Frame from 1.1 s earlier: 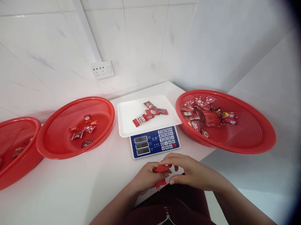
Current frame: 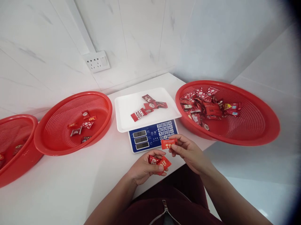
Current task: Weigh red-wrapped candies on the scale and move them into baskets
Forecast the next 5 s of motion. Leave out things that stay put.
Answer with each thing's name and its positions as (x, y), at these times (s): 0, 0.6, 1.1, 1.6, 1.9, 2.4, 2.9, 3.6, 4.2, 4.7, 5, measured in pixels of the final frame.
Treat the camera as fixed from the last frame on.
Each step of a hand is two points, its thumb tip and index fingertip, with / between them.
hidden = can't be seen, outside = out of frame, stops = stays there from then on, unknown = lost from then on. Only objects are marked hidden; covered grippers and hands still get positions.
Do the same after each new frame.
small orange-red candy: (167, 144) (165, 146) hidden hidden hidden hidden hidden (187, 122) (178, 132) (176, 135) (159, 115)
small orange-red candy: (165, 162) (156, 161) (186, 145) (224, 125) (218, 123) (225, 124) (224, 124) (214, 126) (201, 136) (198, 139) (207, 128)
large red candy packet with cream emblem: (148, 99) (148, 99) (148, 99) (148, 99) (148, 99) (148, 99) (148, 100) (171, 126) (174, 131) (172, 133) (154, 110)
small red candy packet: (146, 111) (146, 111) (146, 111) (146, 111) (146, 111) (148, 118) stops
left hand: (166, 170)/(163, 155) (158, 163)/(162, 155) (175, 186)/(179, 163) (150, 117)/(148, 102) (145, 116)/(146, 102) (140, 110)/(145, 99) (149, 101)/(150, 97) (172, 112)/(171, 117) (190, 135)/(179, 128) (185, 138)/(178, 131) (162, 115)/(159, 109)
right hand: (171, 146)/(169, 140) (168, 146)/(167, 143) (159, 153)/(151, 160) (208, 121)/(206, 119) (206, 118)/(203, 116) (212, 118)/(205, 117) (210, 119)/(205, 117) (199, 125)/(197, 114) (186, 136)/(183, 132) (183, 140)/(178, 133) (193, 127)/(188, 118)

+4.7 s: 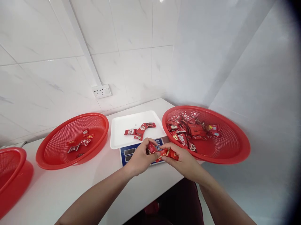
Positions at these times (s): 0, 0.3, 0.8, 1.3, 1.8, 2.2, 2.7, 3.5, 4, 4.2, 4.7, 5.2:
small orange-red candy: (162, 153) (149, 134) (136, 124) stops
small orange-red candy: (174, 155) (182, 146) (190, 139) (193, 140) (193, 139) (194, 137) (194, 136) (160, 131) (152, 131) (161, 129) (178, 136) (179, 136)
small red candy with white lettering: hidden hidden hidden (189, 137) (189, 137) (188, 134) (188, 134) (156, 128) (150, 133) (147, 135) stops
large red candy packet with cream emblem: (151, 149) (139, 130) (131, 122) (138, 182) (147, 182) (148, 186) (147, 190) (147, 198) (148, 200) (147, 197) (149, 196) (149, 196)
left hand: (162, 154)/(157, 147) (146, 134)/(144, 128) (139, 127)/(136, 123) (148, 189)/(145, 177) (151, 187)/(152, 174) (149, 186)/(151, 182) (149, 189)/(152, 185) (149, 199)/(152, 192) (150, 200)/(153, 192) (150, 197)/(153, 191) stops
right hand: (162, 155)/(159, 149) (170, 145)/(168, 137) (178, 137)/(177, 133) (181, 137)/(182, 130) (182, 136)/(183, 131) (183, 135)/(184, 125) (182, 134)/(185, 125) (153, 130)/(151, 126) (147, 130)/(144, 124) (155, 128)/(153, 122) (169, 134)/(169, 129) (170, 135)/(170, 129)

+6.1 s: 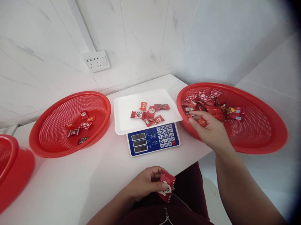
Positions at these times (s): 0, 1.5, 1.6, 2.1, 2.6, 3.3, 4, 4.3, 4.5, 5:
small orange-red candy: (202, 122) (173, 102) (194, 107) (174, 168) (170, 143) (139, 113) stops
red candy packet with white square label: (137, 115) (159, 97) (178, 100) (158, 167) (158, 168) (160, 171) stops
left hand: (170, 188)/(170, 180) (169, 191)/(168, 181) (169, 191)/(167, 181) (161, 172)/(165, 161) (160, 167)/(166, 166) (164, 173)/(169, 170) (165, 174)/(170, 173) stops
right hand: (189, 119)/(189, 112) (162, 102)/(160, 98) (180, 104)/(179, 101) (164, 171)/(158, 163) (171, 144)/(167, 131) (195, 123)/(190, 115) (192, 130)/(192, 122) stops

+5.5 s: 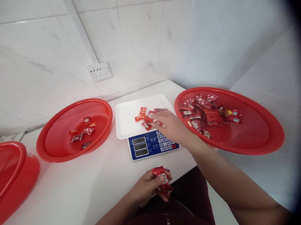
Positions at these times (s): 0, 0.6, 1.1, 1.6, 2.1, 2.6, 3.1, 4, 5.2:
small orange-red candy: (143, 111) (143, 111) (143, 111) (143, 111) (137, 115) (136, 117) (138, 113) stops
small orange-red candy: (139, 117) (142, 111) (175, 123) (212, 135) (212, 135) (212, 135) (212, 135) (212, 135) hidden
small red candy with white lettering: (159, 123) (159, 123) (159, 123) (159, 123) (159, 123) (159, 123) (159, 123) (153, 118) (153, 118)
large red candy packet with cream emblem: (165, 187) (164, 187) (165, 190) (164, 188) (163, 188) (163, 187) (162, 188) (163, 188) (159, 189)
small red candy packet: (147, 126) (147, 126) (147, 126) (147, 126) (139, 129) (139, 125) (140, 121) stops
right hand: (153, 123)/(149, 119) (147, 113)/(140, 111) (189, 114)/(182, 108) (145, 123)/(148, 111) (134, 124)/(133, 115) (137, 126)/(134, 117) (180, 127)/(175, 120) (156, 131)/(153, 122) (207, 132)/(202, 128)

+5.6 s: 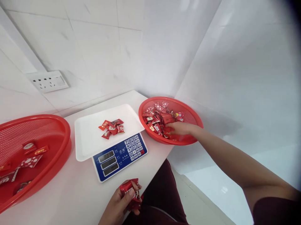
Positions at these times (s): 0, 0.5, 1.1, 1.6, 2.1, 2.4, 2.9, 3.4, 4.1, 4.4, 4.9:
large red candy packet with cream emblem: (135, 201) (136, 201) (136, 201) (133, 203) (132, 206) (132, 206) (133, 207) (133, 206) (135, 187) (136, 179) (167, 130)
red candy packet with white square label: (128, 188) (129, 187) (130, 187) (129, 188) (128, 190) (127, 190) (128, 192) (128, 191) (131, 185) (133, 174) (164, 126)
small red and silver candy: hidden hidden hidden (148, 120) (112, 126) (108, 130) (100, 136) stops
left hand: (135, 187)/(138, 188) (136, 187)/(138, 187) (134, 188)/(137, 187) (134, 189)/(138, 187) (133, 191)/(137, 189) (133, 192)/(137, 190) (135, 195)/(139, 193) (135, 192)/(139, 192) (134, 196)/(134, 169) (131, 202)/(126, 168) (53, 185)/(44, 166)
right hand: (169, 133)/(165, 129) (167, 138)/(164, 135) (165, 128)/(168, 130) (147, 123)/(151, 125) (115, 126)/(112, 126) (110, 128)/(109, 128) (150, 133)/(149, 126) (154, 137)/(154, 130) (121, 194)/(121, 163) (133, 176)/(128, 157) (159, 128)/(162, 116)

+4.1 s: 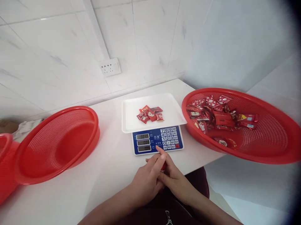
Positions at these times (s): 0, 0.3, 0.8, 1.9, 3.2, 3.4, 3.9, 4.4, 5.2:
small orange-red candy: (144, 109) (144, 109) (144, 109) hidden (113, 107) (97, 113) (101, 127) (101, 127) hidden
large red candy packet with cream emblem: (169, 170) (172, 165) (223, 130) (217, 129) (216, 128) (216, 127) (214, 127) (213, 128) (218, 126)
red candy packet with white square label: (163, 167) (169, 159) (220, 124) (215, 123) (214, 123) (213, 122) (212, 122) (210, 123) (219, 120)
red plastic basket: (59, 144) (59, 144) (63, 143) (71, 140) stops
left hand: (164, 177)/(167, 156) (163, 180)/(163, 151) (109, 140)/(104, 127) (150, 123)/(149, 107) (116, 110)/(117, 110) (101, 116)/(101, 115) (162, 119)/(157, 107) (162, 115)/(158, 111) (113, 112)/(110, 108)
right hand: (155, 170)/(155, 146) (169, 160)/(166, 142) (211, 125)/(219, 110) (208, 124)/(211, 113) (207, 125)/(210, 114) (207, 125)/(210, 114) (208, 125)/(208, 114) (208, 126)/(208, 115) (207, 123)/(220, 113)

